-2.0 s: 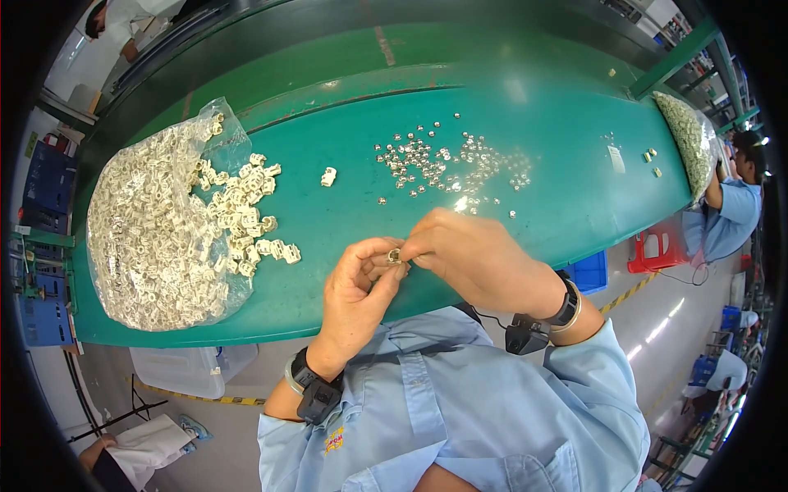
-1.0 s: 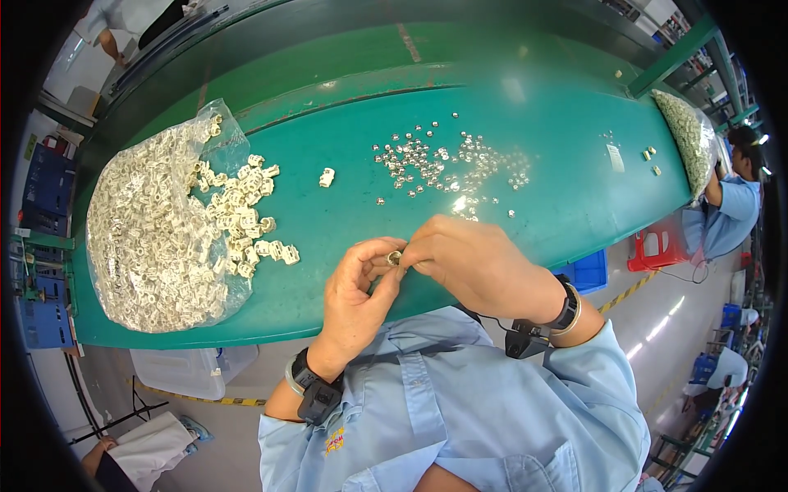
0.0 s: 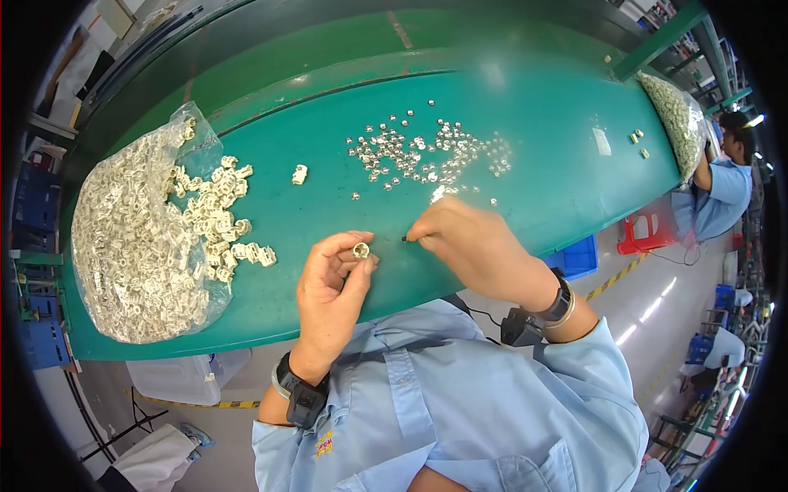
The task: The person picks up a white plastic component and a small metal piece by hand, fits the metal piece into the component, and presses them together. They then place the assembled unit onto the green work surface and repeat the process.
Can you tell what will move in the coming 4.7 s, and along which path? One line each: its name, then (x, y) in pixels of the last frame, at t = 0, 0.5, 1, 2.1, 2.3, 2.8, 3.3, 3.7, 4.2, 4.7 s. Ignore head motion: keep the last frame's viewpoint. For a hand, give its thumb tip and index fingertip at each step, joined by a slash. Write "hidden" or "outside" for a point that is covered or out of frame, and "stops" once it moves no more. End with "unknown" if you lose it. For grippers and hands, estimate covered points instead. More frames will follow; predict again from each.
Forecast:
white plastic component: (361, 251) (361, 251) hidden (397, 261) (388, 255) (386, 254) (384, 254) (386, 254) (381, 257) (353, 255)
thin dark pick-up tool: (408, 239) (427, 249) (430, 246) hidden hidden (409, 253) (398, 250) (404, 247) (411, 243) (417, 239)
small round metal piece: hidden (430, 232) (430, 232) (430, 232) (430, 232) (401, 255) (386, 254) (386, 252) hidden hidden
left hand: (368, 262)/(360, 238) (368, 261)/(358, 236) (413, 289)/(426, 273) (394, 274)/(395, 251) (388, 268)/(387, 243) (388, 265)/(383, 241) (389, 265)/(382, 240) (389, 265)/(383, 240) (388, 266)/(382, 242) (361, 262)/(351, 233)
right hand: (427, 244)/(416, 237) (445, 252)/(435, 246) (448, 250)/(440, 242) (445, 255)/(437, 249) (444, 253)/(438, 246) (431, 258)/(419, 247) (413, 257)/(403, 246) (410, 259)/(402, 247) (401, 266)/(396, 254) (435, 243)/(429, 236)

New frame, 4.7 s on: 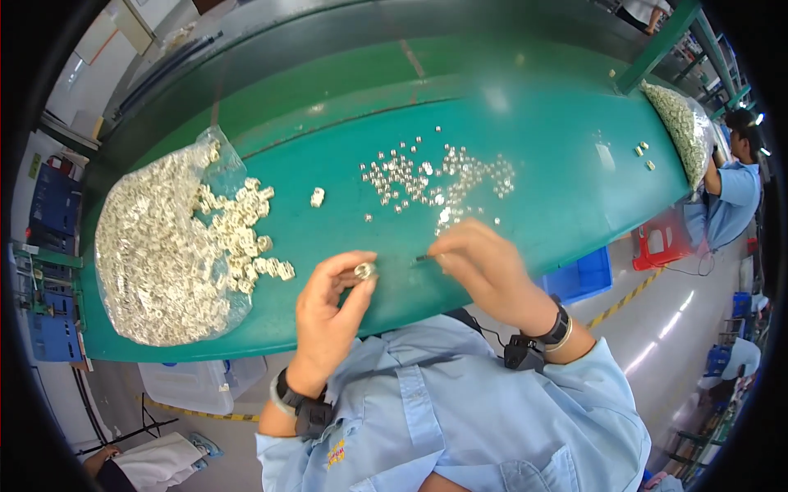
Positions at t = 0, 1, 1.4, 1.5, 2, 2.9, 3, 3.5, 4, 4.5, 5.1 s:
white plastic component: (364, 271) (334, 80) stops
white plastic component: (318, 197) (318, 197) (318, 197) (318, 197) (325, 206) (380, 282) (378, 285) (390, 284) stops
thin dark pick-up tool: (424, 257) (425, 268) (426, 272) (426, 273) (427, 272) (406, 277) (404, 280) (497, 237) (520, 192) (506, 196) (507, 205)
left hand: (373, 279)/(364, 252) (324, 89)/(324, 81) (297, 116)/(297, 105) (297, 148)/(297, 137) (319, 207)/(321, 198) (363, 286)/(374, 260) (368, 292)/(376, 264) (384, 297)/(386, 271) (386, 286)/(385, 264) (387, 291)/(386, 268) (392, 292)/(388, 268)
right hand: (440, 261)/(434, 254) (424, 281)/(422, 273) (432, 283)/(429, 276) (435, 279)/(432, 273) (434, 276)/(433, 270) (410, 278)/(404, 268) (404, 285)/(397, 274) (504, 241)/(499, 233) (519, 195)/(516, 192) (509, 198)/(509, 193) (515, 209)/(511, 203)

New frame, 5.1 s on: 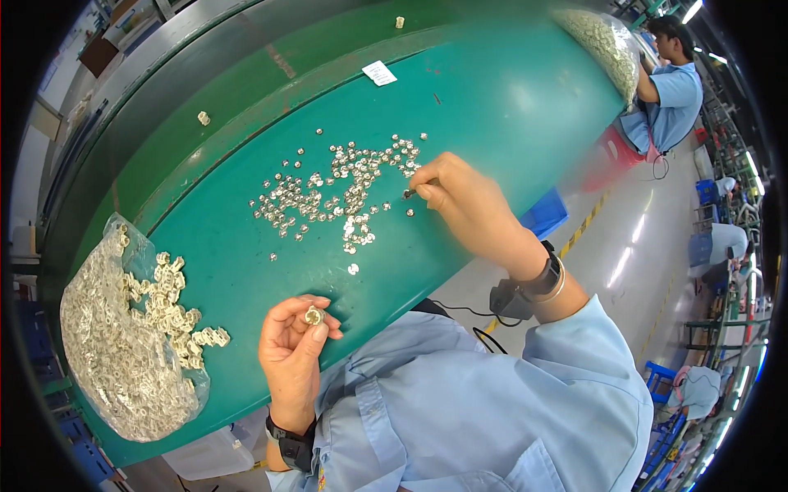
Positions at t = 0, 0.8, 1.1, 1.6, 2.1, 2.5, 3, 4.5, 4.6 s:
white plastic component: (314, 316) hidden hidden (399, 259) (316, 291) (314, 292) (317, 292) (323, 297) (326, 300)
thin dark pick-up tool: (415, 189) (437, 212) (439, 212) (452, 207) (350, 289) (336, 290) (322, 291) (361, 291) (362, 291)
small round metal piece: (408, 193) (430, 217) (434, 217) (446, 210) (339, 295) (325, 297) (310, 299) hidden hidden
left hand: (321, 326)/(308, 303) (415, 288)/(426, 267) (420, 267)/(434, 248) (398, 277)/(403, 250) (329, 300)/(313, 281) (325, 301)/(310, 283) (328, 301)/(313, 283) (332, 307)/(319, 289) (334, 311)/(323, 293)
right hand: (424, 192)/(418, 185) (444, 214)/(438, 207) (444, 215)/(439, 207) (458, 211)/(452, 203) (368, 282)/(353, 278) unknown

